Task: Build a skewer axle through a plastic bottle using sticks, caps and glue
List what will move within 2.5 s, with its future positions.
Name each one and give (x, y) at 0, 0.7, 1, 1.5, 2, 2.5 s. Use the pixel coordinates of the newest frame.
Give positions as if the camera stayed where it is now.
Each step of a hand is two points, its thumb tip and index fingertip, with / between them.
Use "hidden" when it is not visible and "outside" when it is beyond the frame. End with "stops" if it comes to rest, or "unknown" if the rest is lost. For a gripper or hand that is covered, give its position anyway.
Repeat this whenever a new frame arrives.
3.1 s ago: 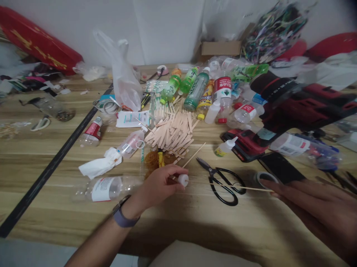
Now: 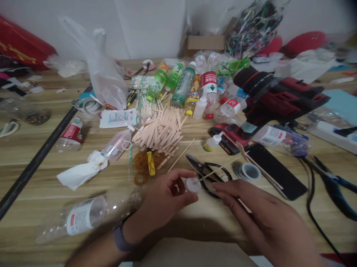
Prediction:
left hand: (199, 196)/(194, 178) (191, 192)/(194, 175) (191, 191)/(194, 175) (191, 191)/(196, 176) (193, 192)/(196, 177) (195, 189)/(195, 174)
right hand: (224, 196)/(210, 190) (217, 196)/(209, 194) (215, 191)/(209, 193) (209, 191)/(206, 189) (214, 188)/(203, 184) (207, 182)/(194, 183)

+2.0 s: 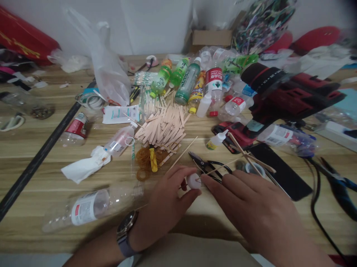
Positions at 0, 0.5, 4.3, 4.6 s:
white plastic bottle cap: (194, 181) (193, 181) (197, 214) (199, 206)
bamboo skewer with crossed sticks and string: (218, 169) (222, 166) (224, 212) (222, 203)
left hand: (196, 188)/(199, 174) (198, 186)/(198, 171) (188, 224)/(200, 205) (191, 213)/(202, 195)
right hand: (219, 185)/(206, 181) (211, 179)/(197, 180) (233, 163)/(233, 175) (254, 224)/(238, 211)

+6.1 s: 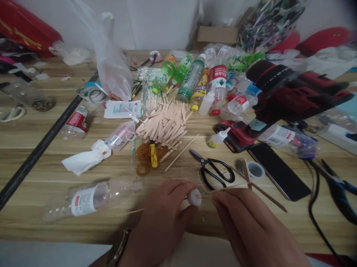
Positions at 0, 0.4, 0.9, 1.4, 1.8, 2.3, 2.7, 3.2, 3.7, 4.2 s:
white plastic bottle cap: (195, 197) (196, 198) (197, 198) (197, 201) (198, 201) (198, 201) (198, 201) (199, 196) (208, 182) (200, 187)
bamboo skewer with crossed sticks and string: (215, 191) (216, 192) (219, 191) (221, 193) (221, 193) (220, 193) (218, 191) (220, 184) (224, 178) (232, 173)
left hand: (196, 205)/(199, 189) (196, 204)/(201, 188) (198, 204)/(202, 190) (201, 203)/(202, 190) (202, 206)/(202, 192) (202, 206)/(202, 193) (201, 207)/(201, 193) (187, 205)/(197, 180) (185, 189)/(197, 187) (211, 193)/(203, 186)
right hand: (223, 211)/(209, 206) (225, 209)/(211, 205) (219, 208)/(206, 204) (219, 207)/(206, 204) (214, 205)/(204, 206) (226, 208)/(203, 203) (215, 206)/(199, 200) (208, 197)/(195, 190) (207, 181)/(201, 183) (212, 190)/(198, 182)

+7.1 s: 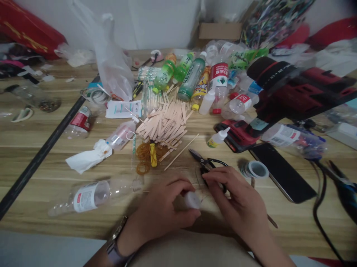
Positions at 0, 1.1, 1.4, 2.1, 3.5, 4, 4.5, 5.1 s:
white plastic bottle cap: (192, 200) (188, 196) (189, 197) (191, 197) (195, 197) (191, 185) (194, 189) (186, 183)
bamboo skewer with crossed sticks and string: (215, 194) (207, 195) (206, 196) (209, 197) (217, 198) (209, 190) (207, 188) (203, 187)
left hand: (195, 211)/(196, 194) (192, 207)/(191, 188) (194, 209)/(195, 191) (199, 211)/(200, 190) (182, 194)/(190, 176) unknown
right hand: (210, 180)/(201, 179) (209, 197)/(208, 206) (206, 195)/(206, 204) (201, 195)/(197, 201) (198, 203)/(202, 205) (194, 189)/(193, 179) (194, 194)/(191, 185) (203, 188)/(194, 181)

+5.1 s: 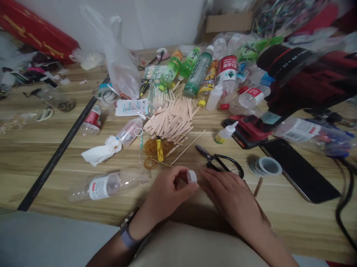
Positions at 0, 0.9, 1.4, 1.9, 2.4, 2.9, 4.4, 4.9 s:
white plastic bottle cap: (192, 177) (161, 171) (165, 175) (188, 189) (196, 193) (202, 183) (299, 160) (281, 164)
bamboo skewer with crossed sticks and string: (209, 182) (235, 185) (240, 188) (246, 191) (262, 176) (242, 147) (272, 185) (251, 176)
left hand: (197, 184)/(194, 178) (161, 165)/(167, 174) (168, 172)/(170, 176) (200, 201)/(191, 180) (187, 192)/(187, 210) (202, 188)/(204, 197) (178, 197)/(173, 212) unknown
right hand: (209, 183)/(200, 176) (276, 204)/(267, 191) unknown

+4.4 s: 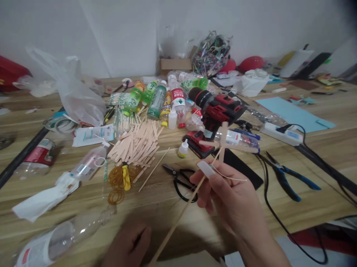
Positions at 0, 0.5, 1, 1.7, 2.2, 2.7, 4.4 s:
white plastic bottle cap: (206, 169) (202, 174) (198, 171) (179, 189) (178, 192) (196, 174) (242, 175)
bamboo skewer with crossed sticks and string: (194, 194) (186, 188) (197, 191) (175, 198) (177, 201) (190, 194) (203, 196)
right hand: (206, 175)/(197, 170) (201, 176)/(196, 171) (203, 168)/(190, 166) (177, 190)/(172, 183) (180, 189)/(168, 190) (197, 171)/(189, 175) (217, 180)/(222, 179)

